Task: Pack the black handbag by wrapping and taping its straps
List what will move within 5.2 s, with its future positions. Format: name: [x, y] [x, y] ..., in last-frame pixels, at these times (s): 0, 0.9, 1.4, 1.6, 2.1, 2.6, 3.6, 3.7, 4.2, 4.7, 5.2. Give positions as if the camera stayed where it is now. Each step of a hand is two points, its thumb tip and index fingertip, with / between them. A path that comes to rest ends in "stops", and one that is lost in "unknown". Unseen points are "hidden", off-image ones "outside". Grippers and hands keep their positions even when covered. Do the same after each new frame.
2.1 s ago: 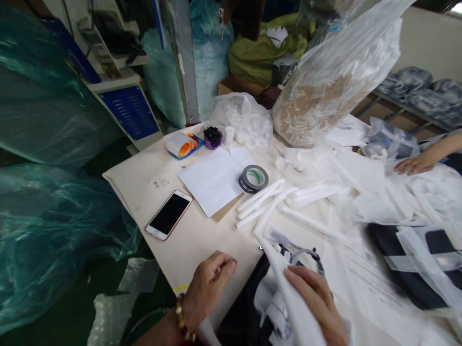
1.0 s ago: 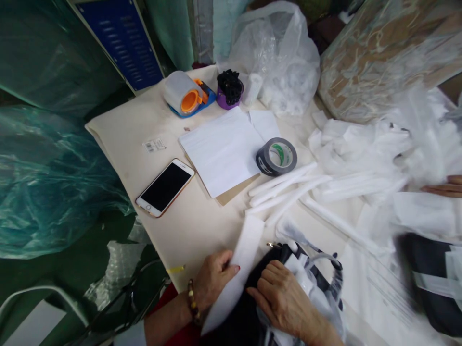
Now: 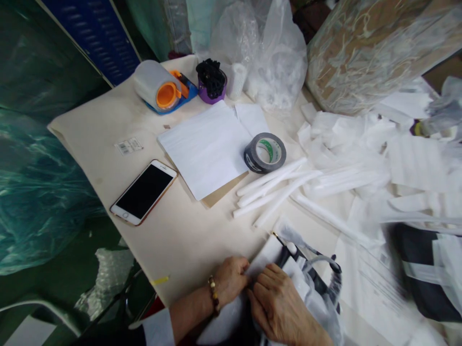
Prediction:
black handbag with wrapped straps: [292, 308] [289, 311] [292, 310] [293, 309] [294, 311] [299, 326] [299, 344] [299, 345] outside outside outside
white foam padding strip: [244, 286] [255, 276] [256, 273] [261, 267] [266, 261] [248, 290] [249, 290] [250, 288] [252, 287] [255, 283] [261, 274]
left hand: [245, 281]/[243, 279] [248, 282]/[245, 284] [250, 279]/[251, 282] [258, 270]/[256, 274] [262, 267]/[263, 275] [265, 267]/[264, 272] [227, 327]/[245, 301] [224, 324]/[247, 295] [236, 324]/[258, 311] [250, 329]/[248, 327] [241, 310]/[243, 320]
right hand: [253, 294]/[256, 309] [291, 245]/[287, 241] [287, 239]/[281, 240] [287, 240]/[280, 236] [287, 238]/[283, 238] [277, 249]/[273, 239] [273, 245]/[272, 241] [273, 245]/[272, 241] [271, 244]/[271, 241] [269, 244]/[270, 239] [338, 267]/[331, 249]

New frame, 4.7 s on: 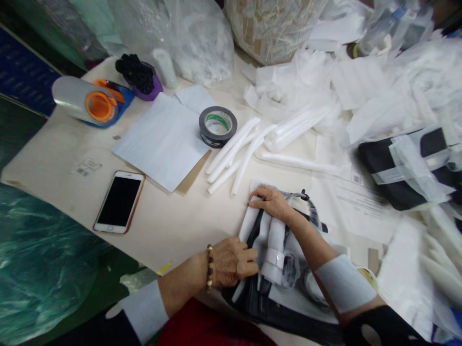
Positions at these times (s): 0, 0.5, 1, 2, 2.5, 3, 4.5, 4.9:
black handbag with wrapped straps: [290, 271] [295, 275] [292, 276] [292, 272] [295, 274] [296, 274] [303, 275] [290, 272]
white foam padding strip: [244, 238] [248, 230] [253, 227] [254, 224] [256, 223] [255, 224] [258, 222] [249, 222]
left hand: [247, 272]/[245, 271] [239, 263]/[241, 269] [248, 264]/[251, 273] [236, 327]/[260, 267] [250, 329]/[261, 265] [257, 318]/[257, 272] [250, 288]/[246, 265] [255, 289]/[248, 267]
right hand: [250, 204]/[250, 200] [295, 193]/[288, 182] outside/[341, 312] [327, 344]/[329, 324] outside/[328, 321] [332, 345]/[322, 308] [351, 281]/[333, 266] [357, 280]/[379, 269]

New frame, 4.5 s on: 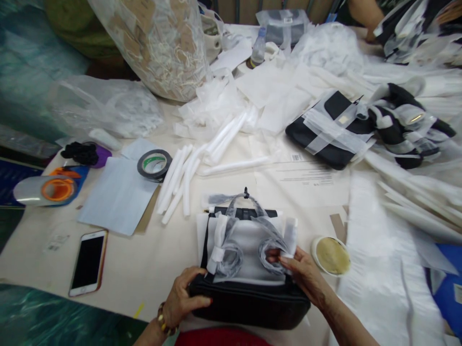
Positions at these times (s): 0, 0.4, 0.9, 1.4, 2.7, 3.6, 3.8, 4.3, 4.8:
black handbag with wrapped straps: [251, 269] [248, 270] [245, 272] [249, 272] [245, 269] [237, 274] [238, 272] [236, 269] [239, 267]
white foam padding strip: [201, 235] [201, 237] [202, 237] [202, 235] [199, 233] [198, 228] [200, 226] [200, 222] [204, 221]
left hand: [207, 300]/[206, 279] [209, 299]/[207, 280] [210, 296]/[208, 278] [208, 292]/[208, 276] [214, 272]/[206, 266] [205, 279]/[198, 254] [205, 279]/[196, 250] [205, 259]/[197, 240] [206, 258]/[197, 239]
right hand: [282, 259]/[275, 250] [288, 255]/[308, 237] [233, 244]/[227, 237] [300, 315]/[296, 276] [275, 272]/[282, 263] [270, 282]/[275, 275] [268, 283]/[272, 272] [268, 282]/[272, 268] [269, 279]/[272, 264]

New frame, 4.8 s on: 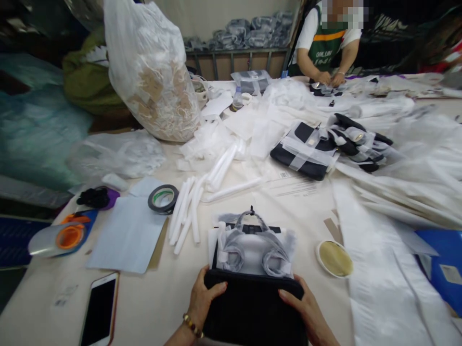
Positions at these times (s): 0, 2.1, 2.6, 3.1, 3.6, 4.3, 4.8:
black handbag with wrapped straps: [253, 284] [243, 267] [250, 277] [248, 284] [258, 281] [252, 268] [248, 282]
white foam padding strip: [212, 245] [217, 227] [218, 226] [216, 236] [218, 242] stops
left hand: [222, 281]/[209, 265] [222, 232]/[218, 240] [224, 228]/[227, 229] [219, 227]/[216, 226] [262, 221]/[261, 220] [259, 217]/[262, 220] [255, 228]/[256, 234]

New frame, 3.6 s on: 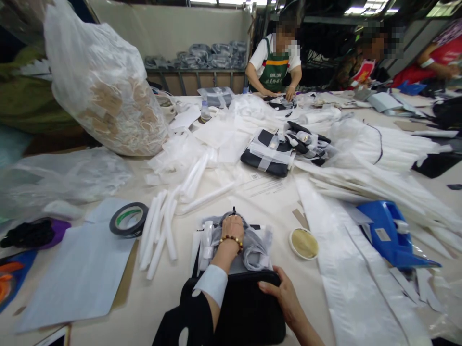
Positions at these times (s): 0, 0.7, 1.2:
black handbag with wrapped straps: [242, 284] [236, 273] [232, 288]
left hand: [239, 223]/[239, 223] [236, 220]/[240, 223] [234, 232]/[236, 237]
right hand: [262, 284]/[266, 270] [261, 280]/[264, 269] [260, 299]/[264, 280]

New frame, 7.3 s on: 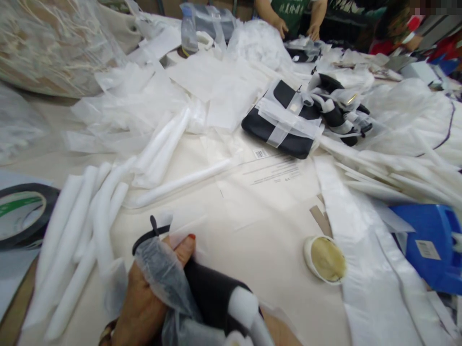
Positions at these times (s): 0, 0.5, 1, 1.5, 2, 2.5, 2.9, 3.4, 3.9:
black handbag with wrapped straps: [213, 308] outside [206, 329] [204, 340] outside outside outside outside outside
white foam padding strip: hidden hidden [112, 315] [99, 330] stops
long translucent wrapping strip: [260, 322] outside outside outside outside outside outside outside outside
left hand: [193, 241]/[192, 244] [190, 225]/[177, 247] [212, 216]/[211, 226] [210, 225]/[211, 230] [207, 236]/[208, 253] [199, 243]/[197, 253] [183, 242]/[182, 260] [182, 243]/[179, 248] [187, 283]/[197, 281]

